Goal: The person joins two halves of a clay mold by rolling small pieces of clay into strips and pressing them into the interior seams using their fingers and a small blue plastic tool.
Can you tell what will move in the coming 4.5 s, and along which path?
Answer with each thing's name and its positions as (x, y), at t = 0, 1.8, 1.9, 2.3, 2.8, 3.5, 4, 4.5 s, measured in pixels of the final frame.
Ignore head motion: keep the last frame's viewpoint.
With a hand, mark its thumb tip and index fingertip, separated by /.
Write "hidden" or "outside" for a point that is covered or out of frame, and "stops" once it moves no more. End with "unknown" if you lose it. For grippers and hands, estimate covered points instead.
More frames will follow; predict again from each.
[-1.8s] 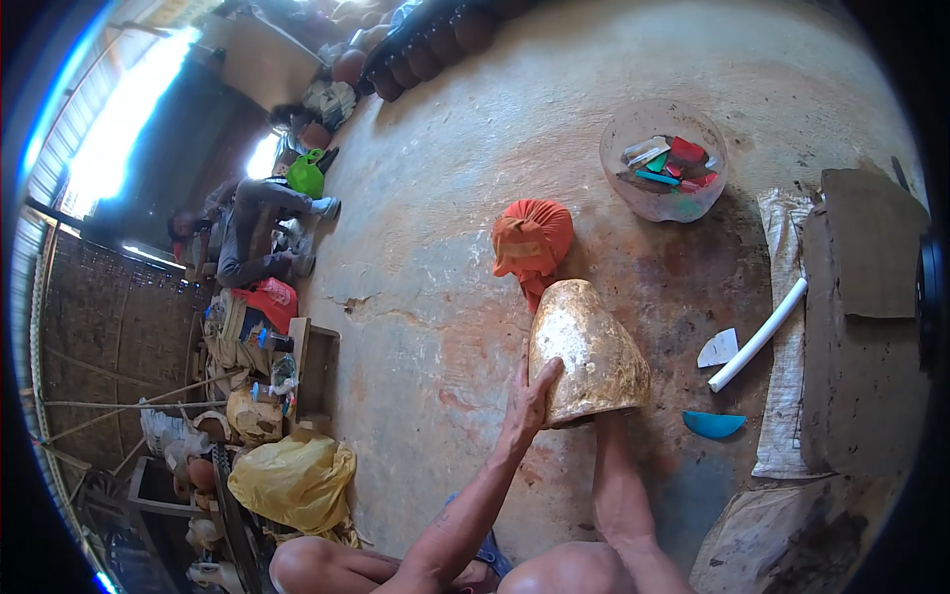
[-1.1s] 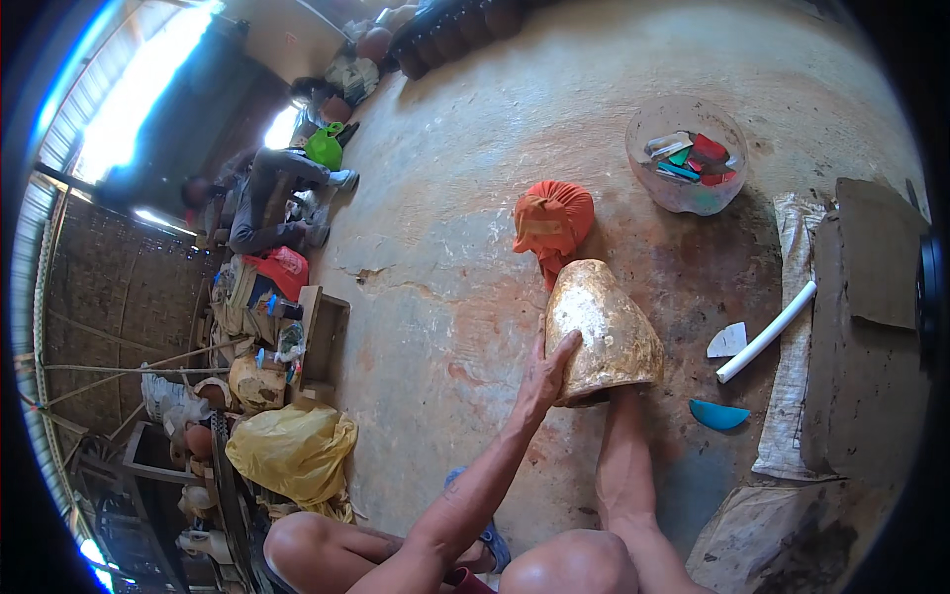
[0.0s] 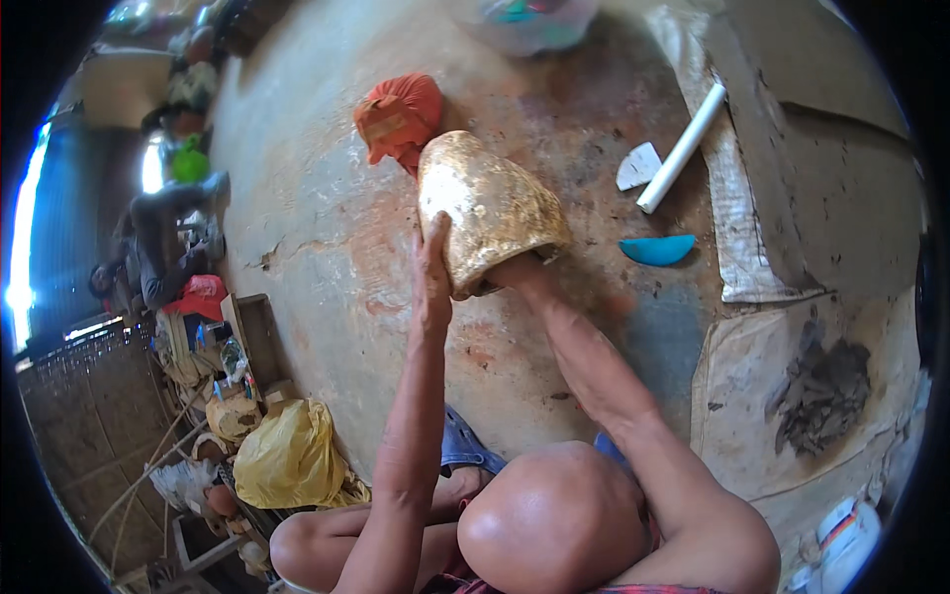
left hand: (438, 217)/(442, 210) (424, 211)/(443, 201) (424, 211)/(442, 201) (418, 219)/(405, 201) (484, 298)/(436, 214) (476, 289)/(429, 213) stops
right hand: (456, 247)/(460, 212) (484, 288)/(475, 281) (483, 289)/(475, 281) (488, 293)/(494, 276) (460, 218)/(457, 207) (481, 269)/(473, 265) (478, 272)/(472, 270) (500, 313)/(497, 275)

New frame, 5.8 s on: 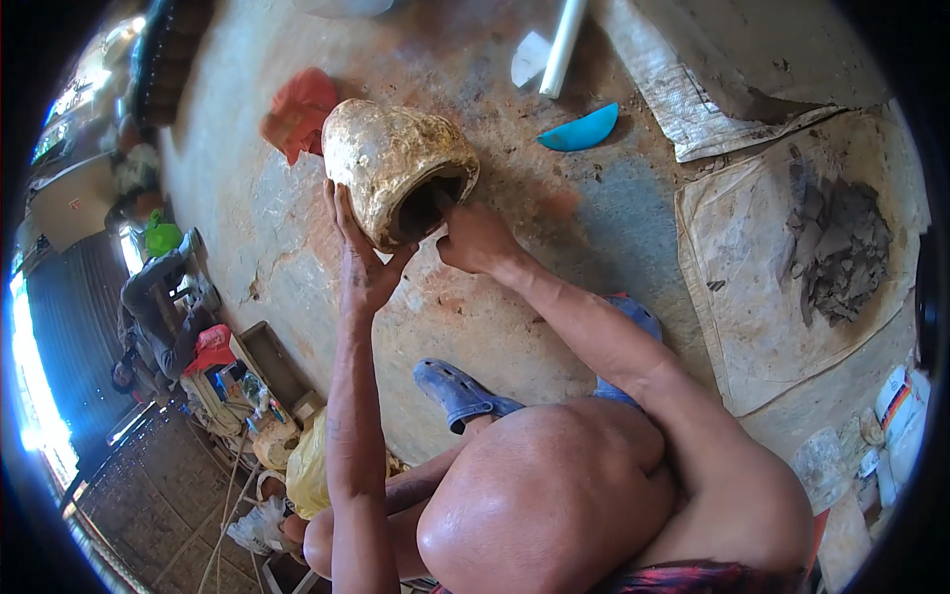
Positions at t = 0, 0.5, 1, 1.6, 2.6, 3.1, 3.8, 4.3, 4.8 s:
small clay strip: hidden hidden hidden hidden (916, 279) (874, 284) (611, 306) (587, 292) (603, 261)
left hand: (418, 238)/(339, 181) (417, 238)/(338, 184) (382, 230)/(335, 185) (359, 229)/(335, 181) (372, 216)/(308, 182) (586, 190)/(626, 109) (601, 234)/(578, 57) (521, 225)/(605, 84) (499, 179)/(566, 91)
right hand: (453, 243)/(437, 195) (437, 247)/(426, 218) (394, 249)/(404, 246) (862, 217)/(876, 222) (917, 254)/(910, 273) (628, 344)/(625, 99) (601, 389)/(576, 112) (678, 256)/(634, 101) (736, 268)/(775, 75)

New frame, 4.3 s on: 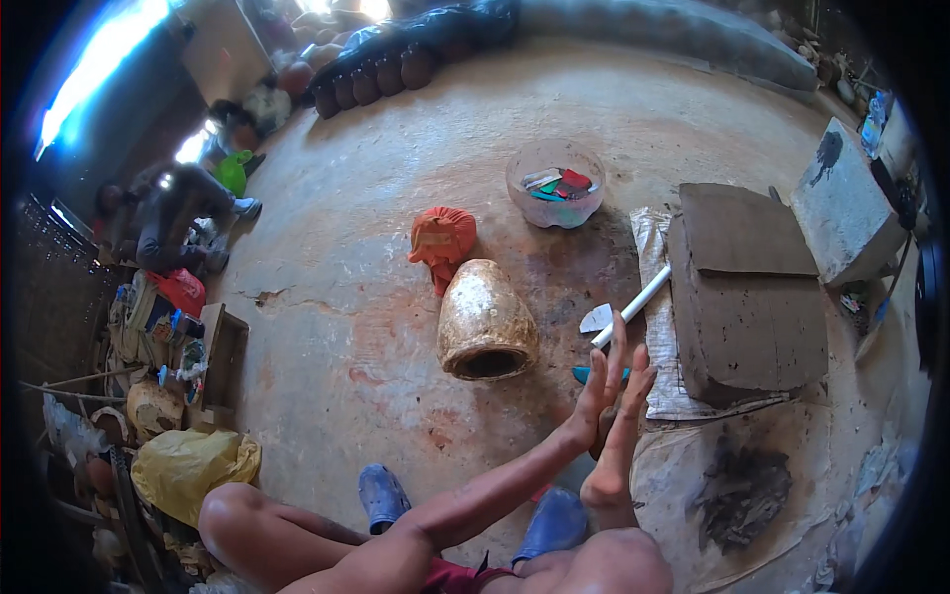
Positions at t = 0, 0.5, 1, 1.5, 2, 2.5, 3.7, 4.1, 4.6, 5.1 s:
small clay strip: (601, 434) (615, 422) (602, 444) (525, 404) hidden hidden hidden hidden hidden hidden
left hand: (602, 382)/(647, 349) (595, 362)/(627, 344) (580, 359)/(612, 371) (527, 397)/(526, 384) (522, 355)/(514, 343) (525, 349)/(514, 335) stops
right hand: (655, 421)/(666, 354) (682, 418)/(723, 361) (601, 458)/(613, 463) (753, 483)/(774, 486) (517, 272)/(527, 254) (495, 278)/(498, 273) (481, 293)/(498, 276) stops

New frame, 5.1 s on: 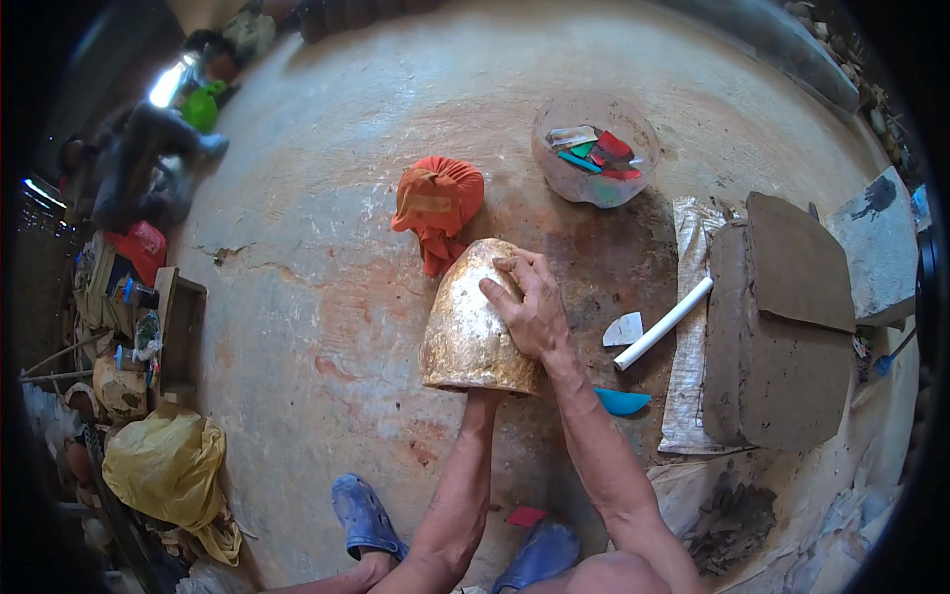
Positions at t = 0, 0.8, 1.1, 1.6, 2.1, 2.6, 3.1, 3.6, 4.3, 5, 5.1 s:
mottled cream and brown mold: (482, 319) (485, 315) (491, 315) stops
left hand: (527, 358)/(509, 328) (524, 361)/(521, 331) (520, 351)/(514, 317) (524, 374)/(530, 347) (520, 394)/(528, 361) (541, 395)/(538, 374) (539, 412)/(528, 407) (524, 319)/(501, 280) (523, 393)/(530, 368) (521, 386)/(529, 359) (517, 394)/(529, 370)
right hand: (485, 286)/(499, 266) (493, 267)/(504, 250) (500, 265)/(503, 249) (503, 260)/(503, 246) (506, 259)/(503, 246) stops

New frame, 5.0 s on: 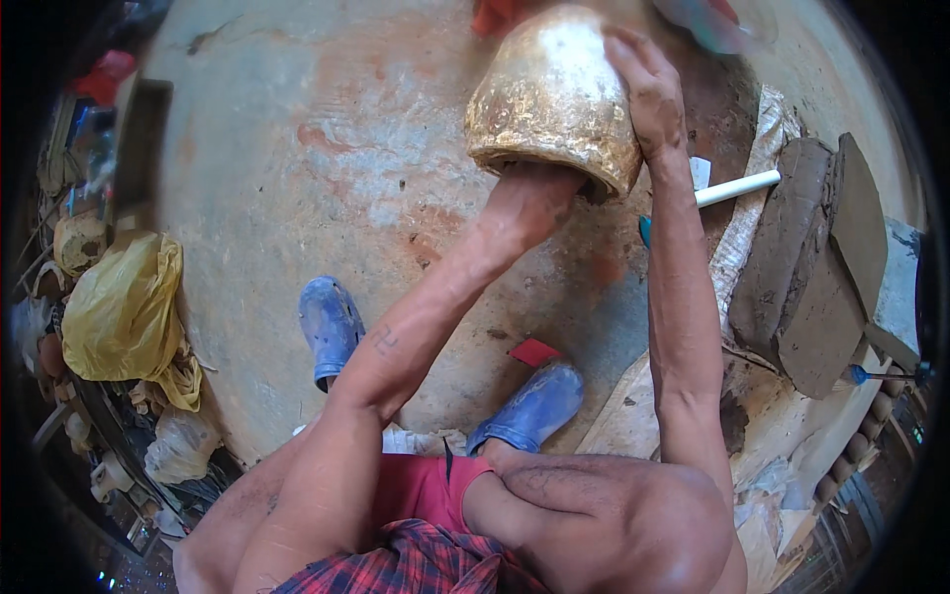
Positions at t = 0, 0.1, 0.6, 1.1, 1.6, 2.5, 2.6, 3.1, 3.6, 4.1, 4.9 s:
small clay strip: hidden hidden hidden hidden hidden (586, 190) (565, 170) (629, 300) hidden hidden hidden
lump of gray clay scraps: hidden hidden hidden hidden hidden hidden hidden hidden (703, 421) (687, 411) (675, 455)
left hand: (572, 192)/(590, 163) (565, 200)/(587, 175) (573, 231)/(590, 192) (574, 225)/(564, 170) (612, 251)/(603, 171) (612, 198)/(614, 207) (591, 180)/(602, 188) (629, 248)/(647, 288) (659, 401)/(635, 393) (655, 381)/(642, 364) (669, 396)/(663, 374)
right hand: (612, 44)/(608, 30) (614, 43)/(608, 30) (617, 47)/(611, 33) (625, 48)/(613, 32) (621, 50)/(611, 33) (614, 51)/(610, 36) (606, 47)/(604, 32) (620, 320)/(642, 297) (721, 402)/(730, 399) (693, 392)/(709, 393) (681, 445)/(685, 441)

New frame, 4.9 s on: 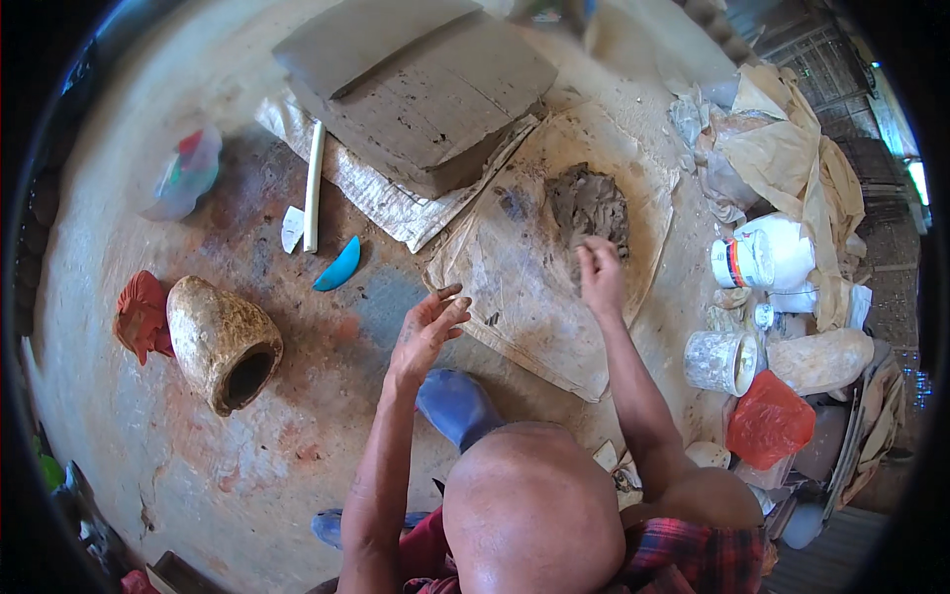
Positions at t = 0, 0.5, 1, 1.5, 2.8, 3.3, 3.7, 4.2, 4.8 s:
lump of gray clay scraps: (582, 264) (455, 299) (465, 296) (451, 306) (340, 338) (337, 319) (358, 318) (345, 332) (348, 289)
left hand: (459, 298)/(458, 286) (408, 275)/(458, 254) (412, 285)/(458, 266) (439, 292)/(449, 282) (322, 319)/(323, 301) (316, 305)/(321, 268) (269, 289)/(308, 241) (313, 282)/(351, 265) (312, 278)/(327, 244)
right hand: (567, 258)/(568, 252) (543, 284)/(540, 228) (486, 289)/(479, 254) (463, 268)/(482, 285) (355, 311)/(346, 297) (406, 301)/(366, 225) (341, 310)/(325, 290) (340, 327)/(304, 198) (328, 303)/(316, 252)

